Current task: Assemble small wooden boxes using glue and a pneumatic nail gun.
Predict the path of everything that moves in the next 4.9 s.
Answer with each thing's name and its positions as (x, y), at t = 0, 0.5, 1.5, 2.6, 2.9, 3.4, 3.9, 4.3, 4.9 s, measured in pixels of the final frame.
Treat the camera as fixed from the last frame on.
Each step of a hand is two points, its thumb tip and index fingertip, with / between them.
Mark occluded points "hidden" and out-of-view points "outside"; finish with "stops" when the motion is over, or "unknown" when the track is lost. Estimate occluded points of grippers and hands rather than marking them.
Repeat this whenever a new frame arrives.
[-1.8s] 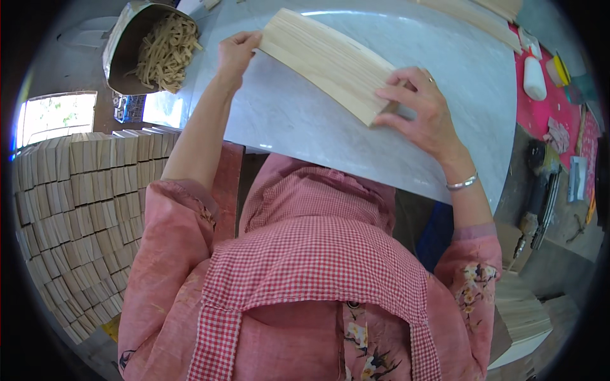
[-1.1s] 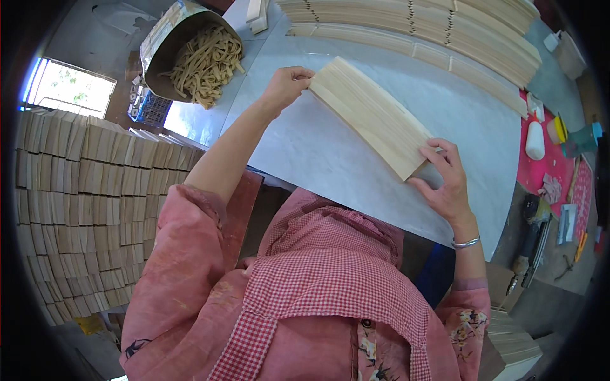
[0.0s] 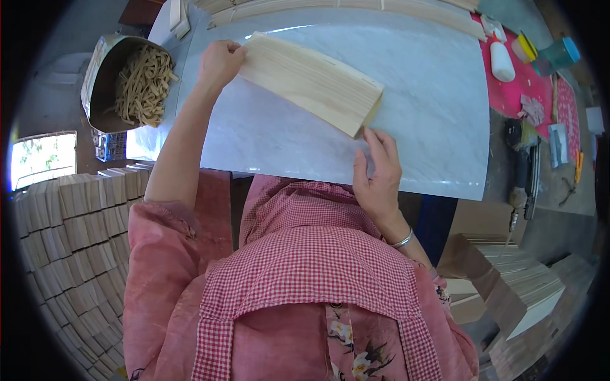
wooden box with bottom panel: (313, 83) (313, 84) (319, 81) (316, 79) (320, 78) (319, 75) (318, 77) (317, 79) (333, 85)
pneumatic nail gun: (522, 157) (522, 157) (522, 157) (522, 157) (523, 144) (457, 125) (424, 107) (425, 103) (515, 140)
left hand: (242, 51)/(239, 53) (230, 54)/(229, 58) (245, 56)/(243, 59) (267, 96)/(243, 57) (275, 92)/(250, 59) (280, 89)/(254, 56) (282, 88)/(254, 54) (284, 89)/(255, 53) (294, 99)/(260, 71)
right hand: (361, 153)/(365, 130) (345, 160)/(355, 127) (357, 157)/(362, 122) (506, 152)/(524, 140) (518, 160)/(532, 152) (455, 138)/(467, 109) (426, 135)/(432, 108) (427, 133)/(436, 108) (511, 158)/(520, 145)

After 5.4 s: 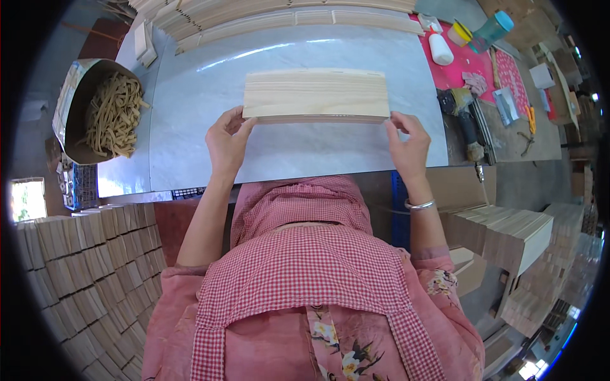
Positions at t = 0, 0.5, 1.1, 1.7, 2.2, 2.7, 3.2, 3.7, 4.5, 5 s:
pneumatic nail gun: (465, 119) (465, 119) (465, 119) (465, 119) (465, 119) (463, 114) (463, 103) (437, 107) (437, 108) (398, 104)
left hand: (254, 123)/(243, 109) (249, 124)/(239, 116) (246, 123)/(238, 117) (343, 124)/(361, 96) (343, 122)/(360, 102) (371, 114)/(371, 76) (370, 103)/(362, 74) (370, 102)/(360, 76) (306, 122)/(299, 62) (279, 122)/(273, 87)
right hand: (389, 125)/(393, 117) (388, 123)/(389, 118) (388, 126)/(388, 120) (389, 125)/(390, 111) (388, 132)/(385, 112) (463, 139)/(471, 124) (460, 125)/(462, 128) (428, 121)/(440, 134) (424, 124)/(433, 136) (387, 125)/(400, 132)

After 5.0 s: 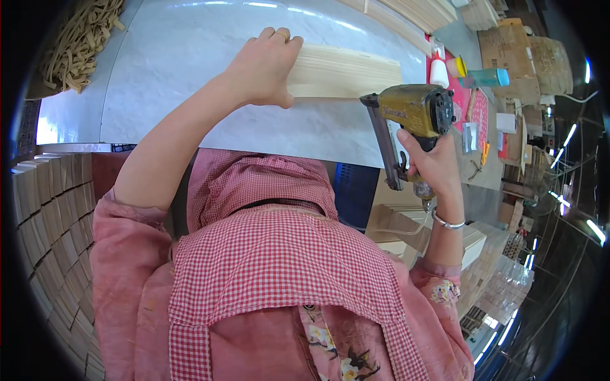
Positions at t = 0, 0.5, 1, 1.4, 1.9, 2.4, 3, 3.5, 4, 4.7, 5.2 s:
wooden box with bottom panel: (322, 73) (342, 73) (336, 73) (320, 70) (318, 69) (308, 63) (304, 66) (313, 70) (336, 74) stops
pneumatic nail gun: (415, 119) (406, 107) (403, 109) (340, 107) (332, 112) (315, 82) (310, 71) (388, 86) (453, 132) (448, 143) (448, 143)
left hand: (281, 88)/(290, 50) (270, 92)/(291, 46) (281, 97)/(300, 34) (275, 100)/(286, 41) (280, 99)/(287, 37) (278, 102)/(284, 35) (280, 102)/(282, 35) (276, 99)/(267, 45) (266, 125)/(273, 105) (264, 126)/(266, 109) (256, 119)/(253, 74)
right hand: (401, 133)/(405, 141) (389, 130)/(396, 132) (387, 130)/(393, 120) (342, 131)/(353, 125) (328, 141)/(340, 139) (325, 115)/(340, 112) (325, 107)/(341, 96) (384, 111)/(395, 114) (446, 143)/(457, 140) (389, 97)/(385, 98) (391, 107)/(389, 97)

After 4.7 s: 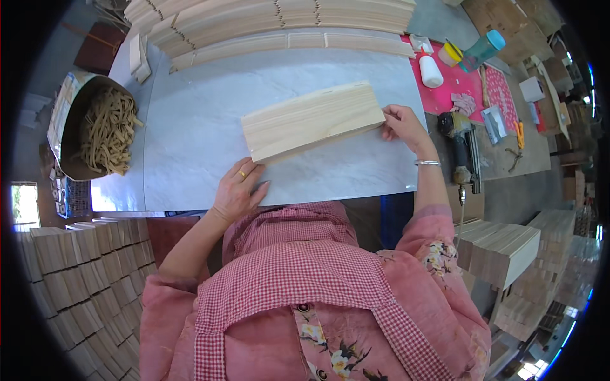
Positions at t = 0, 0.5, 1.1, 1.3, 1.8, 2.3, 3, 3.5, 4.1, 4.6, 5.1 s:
wooden box with bottom panel: (315, 121) (314, 122) (303, 125) (292, 130) (288, 144) (293, 145) (113, 169) hidden hidden hidden hidden
left hand: (265, 182)/(263, 168) (257, 179)/(241, 144) (247, 173)/(217, 130) (225, 174)/(229, 162) (248, 197)/(246, 191) (254, 202)/(252, 183) (157, 251)/(155, 250) unknown
right hand: (382, 118)/(380, 120) (392, 126)/(387, 117) (382, 135)/(380, 114) (372, 88)/(365, 70) (311, 180)/(319, 169) (296, 210)/(312, 178) (289, 168)/(287, 142) (281, 185)/(263, 160) (304, 171)/(287, 160) (269, 202)/(255, 175) (352, 58)/(345, 42)

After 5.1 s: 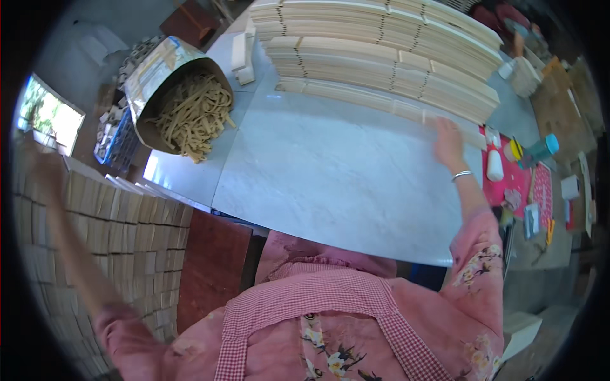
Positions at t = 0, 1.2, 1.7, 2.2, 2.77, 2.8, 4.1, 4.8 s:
grooved wooden strip that folds into a frame: (386, 104) (371, 115) (370, 116) (358, 134) (362, 138) (364, 139) (349, 171) (346, 178)
right hand: (439, 140)/(438, 123) (462, 143)/(454, 126) (469, 150)/(460, 140) (455, 173)/(462, 172) (409, 213)/(404, 202) (402, 213)/(398, 203) (345, 194)/(351, 187) (306, 198)/(291, 188)

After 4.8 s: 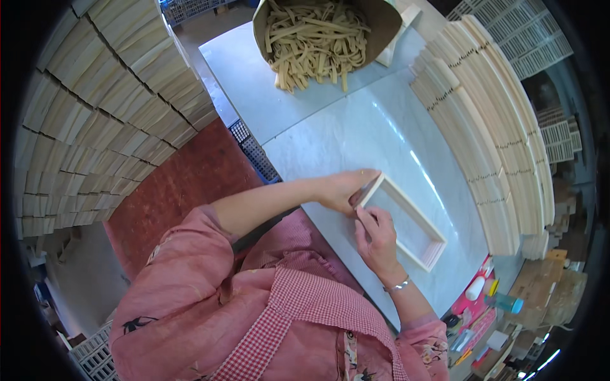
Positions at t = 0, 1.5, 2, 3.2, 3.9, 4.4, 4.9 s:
left hand: (354, 210)/(380, 171) (348, 217)/(375, 175) (346, 218)/(375, 172) (341, 210)/(369, 174) (347, 196)/(351, 195) (362, 188)/(355, 191) (379, 172)/(365, 179)
right hand: (362, 216)/(361, 200) (417, 148)/(417, 152) (379, 191)/(382, 193) (420, 268)/(433, 249) (419, 269)/(428, 255) (437, 260)/(431, 255) (442, 237)/(430, 245)

